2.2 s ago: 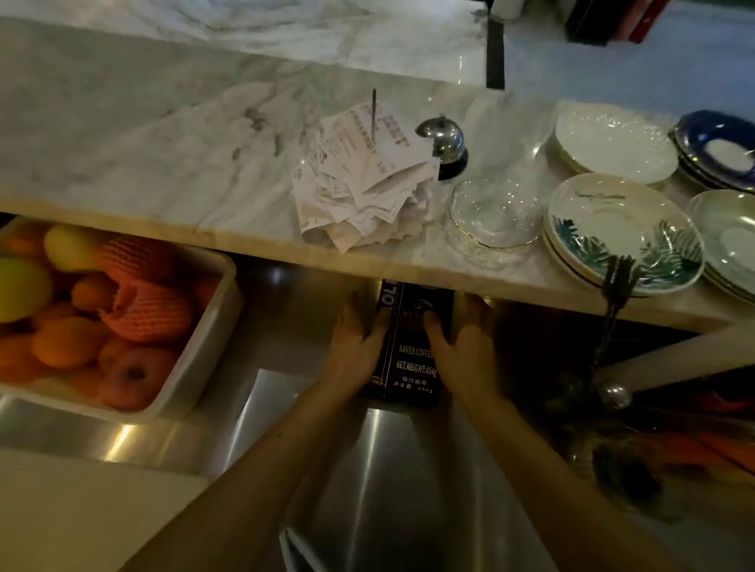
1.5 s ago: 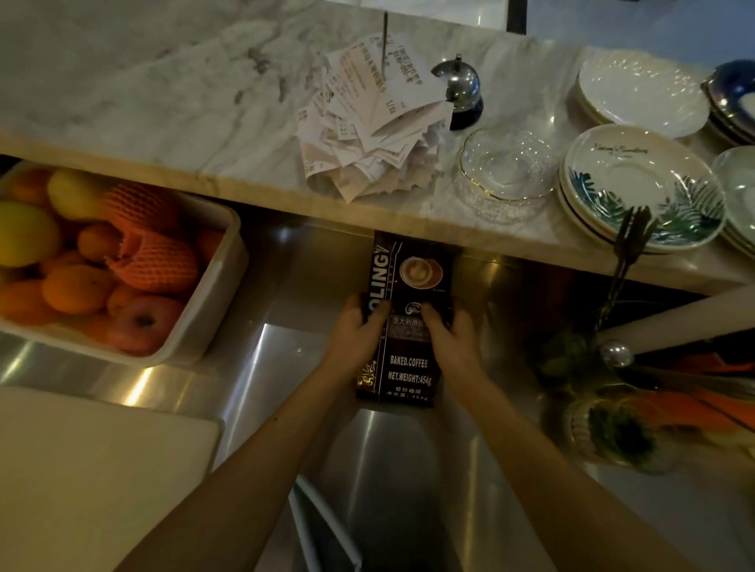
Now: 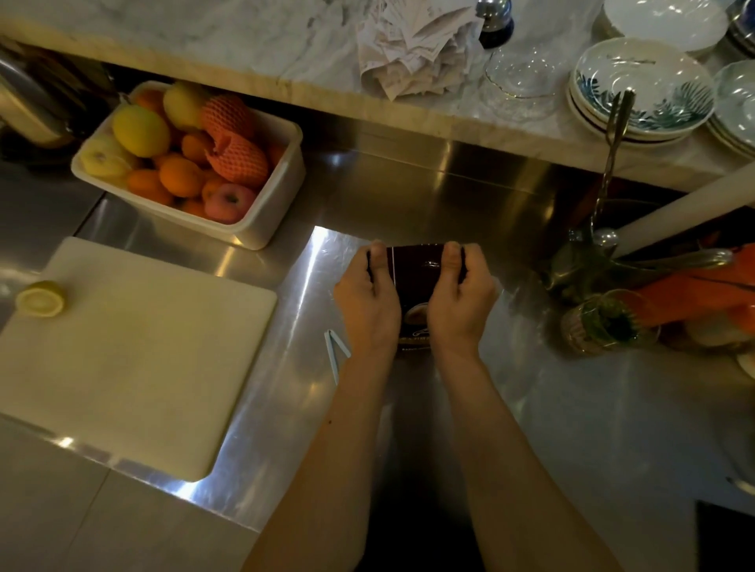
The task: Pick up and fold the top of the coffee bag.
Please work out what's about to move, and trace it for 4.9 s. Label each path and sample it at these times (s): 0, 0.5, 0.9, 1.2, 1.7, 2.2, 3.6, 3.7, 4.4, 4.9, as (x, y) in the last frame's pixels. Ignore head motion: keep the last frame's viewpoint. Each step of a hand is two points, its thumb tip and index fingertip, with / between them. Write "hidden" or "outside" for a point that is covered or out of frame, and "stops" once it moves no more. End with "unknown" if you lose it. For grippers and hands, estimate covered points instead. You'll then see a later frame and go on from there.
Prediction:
black coffee bag: (414, 295) (406, 301) (408, 299) (406, 297) (407, 300) (383, 302) (324, 329) (318, 328) (329, 342) (328, 341)
left hand: (373, 246)/(393, 267) (383, 262)/(392, 267) (380, 261)/(387, 263) (372, 260)/(384, 257) (382, 262)/(386, 263) (340, 265)/(358, 268) (282, 317)/(278, 287) (273, 306)/(277, 285) (277, 329)/(298, 303) (294, 315)/(294, 305)
right hand: (454, 244)/(440, 262) (456, 242)/(435, 255) (453, 247)/(435, 251) (437, 246)/(431, 244) (437, 245)/(431, 252) (408, 261)/(403, 258) (351, 273)/(339, 269) (333, 276)/(328, 264) (370, 293)/(354, 300) (362, 281)/(341, 282)

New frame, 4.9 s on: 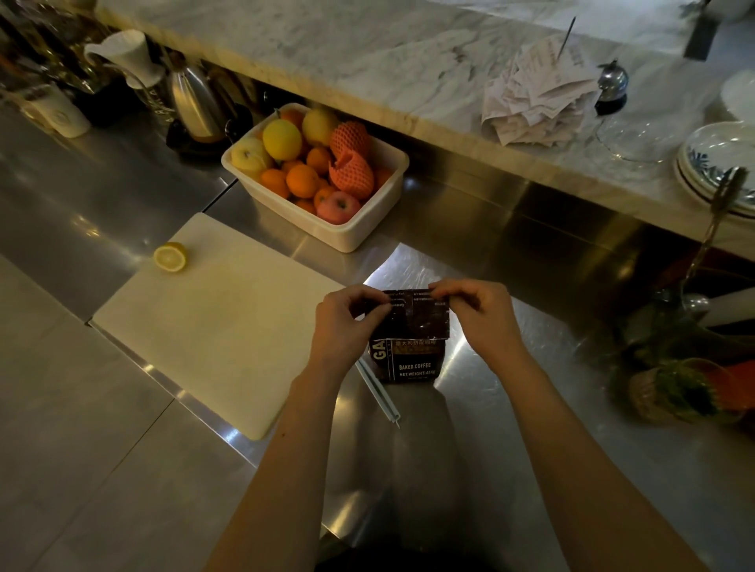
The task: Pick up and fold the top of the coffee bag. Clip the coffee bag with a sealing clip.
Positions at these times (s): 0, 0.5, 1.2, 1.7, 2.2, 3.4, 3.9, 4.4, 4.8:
black coffee bag: (409, 336) (407, 340) (409, 344) (408, 345) (413, 345) (366, 320) (256, 341) (219, 332) (224, 339)
light blue sealing clip: (376, 388) (376, 388) (376, 388) (376, 388) (376, 388) (376, 388) (364, 388) (356, 384) (357, 338)
left hand: (385, 306)/(388, 298) (395, 302)/(399, 303) (393, 328)/(393, 321) (383, 330)/(390, 319) (398, 323)/(399, 315) (339, 312)/(334, 298) (231, 332)/(224, 317) (197, 324)/(189, 309) (202, 325)/(193, 309)
right hand: (450, 291)/(433, 287) (422, 297)/(416, 297) (425, 314)/(431, 303) (434, 318)/(429, 315) (433, 321)/(431, 307) (416, 356)/(430, 328) (371, 410)/(377, 391) (379, 389)/(379, 388) (375, 353)/(365, 358)

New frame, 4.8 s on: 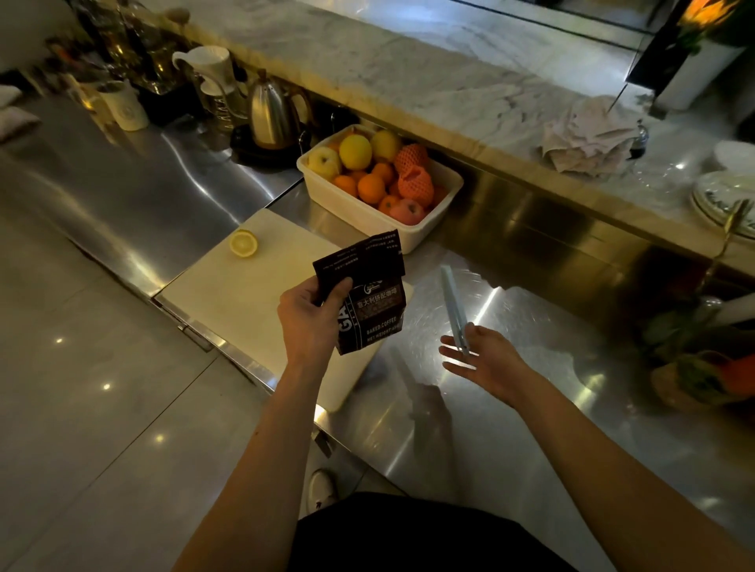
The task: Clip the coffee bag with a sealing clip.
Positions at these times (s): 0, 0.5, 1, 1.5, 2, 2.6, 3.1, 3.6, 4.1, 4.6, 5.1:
black coffee bag: (365, 294) (381, 310) (422, 320) (439, 327) (442, 332) (380, 288) (391, 282) (395, 278) (407, 277) (432, 263) (443, 257)
light blue sealing clip: (454, 310) (447, 272) (447, 265) (431, 259) (450, 239) (461, 182) (427, 221) (417, 274) (407, 251) (429, 229) (436, 210)
left hand: (346, 280)/(342, 266) (364, 290)/(368, 276) (406, 299)/(416, 285) (421, 299)/(433, 287) (425, 303)/(437, 295) (362, 267)/(368, 250) (370, 261)/(374, 243) (378, 258)/(381, 240) (392, 253)/(396, 238) (414, 240)/(416, 226) (423, 233)/(424, 220)
right hand: (464, 326)/(452, 332) (460, 299)/(448, 307) (474, 290)/(459, 300) (465, 258)/(444, 260) (395, 219)/(375, 221) (510, 180)/(498, 172) (473, 233)/(463, 224) (464, 236)/(451, 237) (467, 226)/(451, 232) (482, 215)/(466, 215) (493, 205)/(478, 213)

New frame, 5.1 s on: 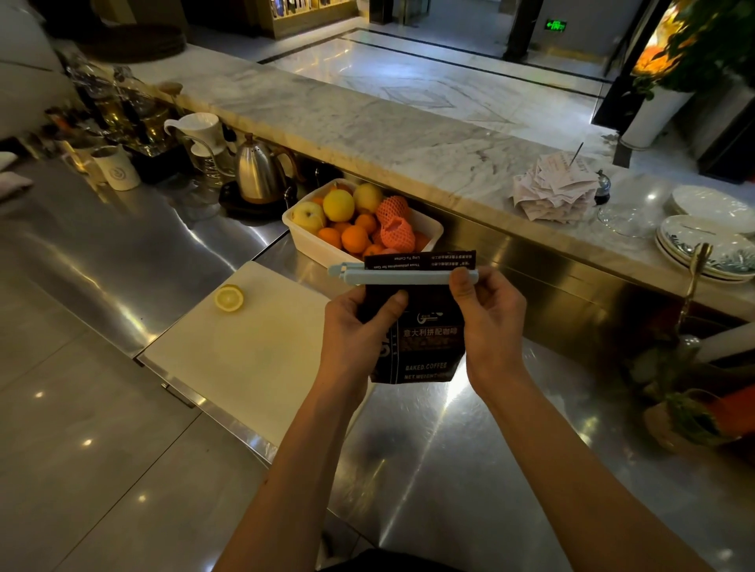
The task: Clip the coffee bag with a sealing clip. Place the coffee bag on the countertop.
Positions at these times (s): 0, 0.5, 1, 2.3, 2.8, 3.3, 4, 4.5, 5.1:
black coffee bag: (419, 318) (426, 314) (428, 307) (435, 304) (408, 279) (251, 263) hidden hidden hidden
light blue sealing clip: (408, 276) (410, 271) (415, 267) (424, 261) (396, 228) (221, 212) hidden hidden hidden
left hand: (398, 296)/(399, 283) (406, 293)/(407, 278) (373, 266)/(384, 261) (369, 253)/(384, 253) (399, 326)/(378, 275) (248, 313)/(225, 284) unknown
right hand: (462, 271)/(450, 275) (458, 268)/(443, 266) (460, 265)/(448, 264) (472, 261)/(458, 261) (448, 229)/(429, 229) (277, 310)/(292, 256) unknown

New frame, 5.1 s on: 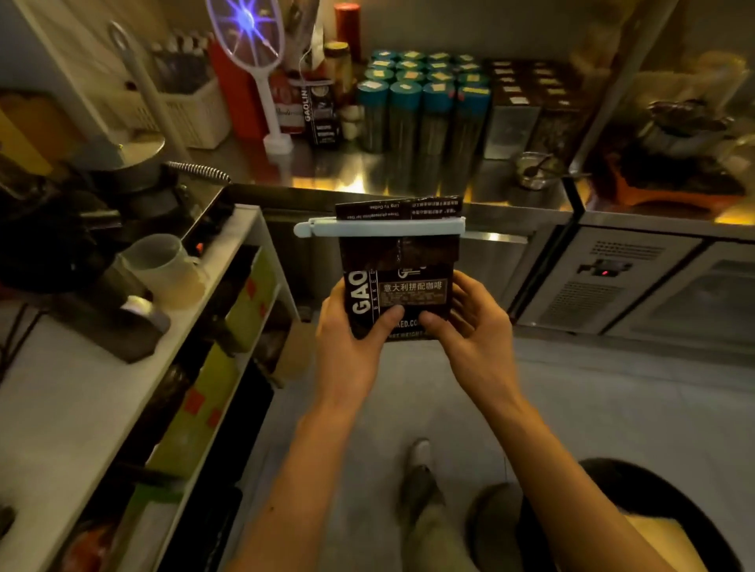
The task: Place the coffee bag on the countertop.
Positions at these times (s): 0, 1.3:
black coffee bag: (400, 270) (325, 116)
light blue sealing clip: (381, 226) (317, 104)
left hand: (398, 300)/(365, 268) (324, 128)/(311, 128)
right hand: (420, 313)/(441, 264) (334, 124)/(339, 116)

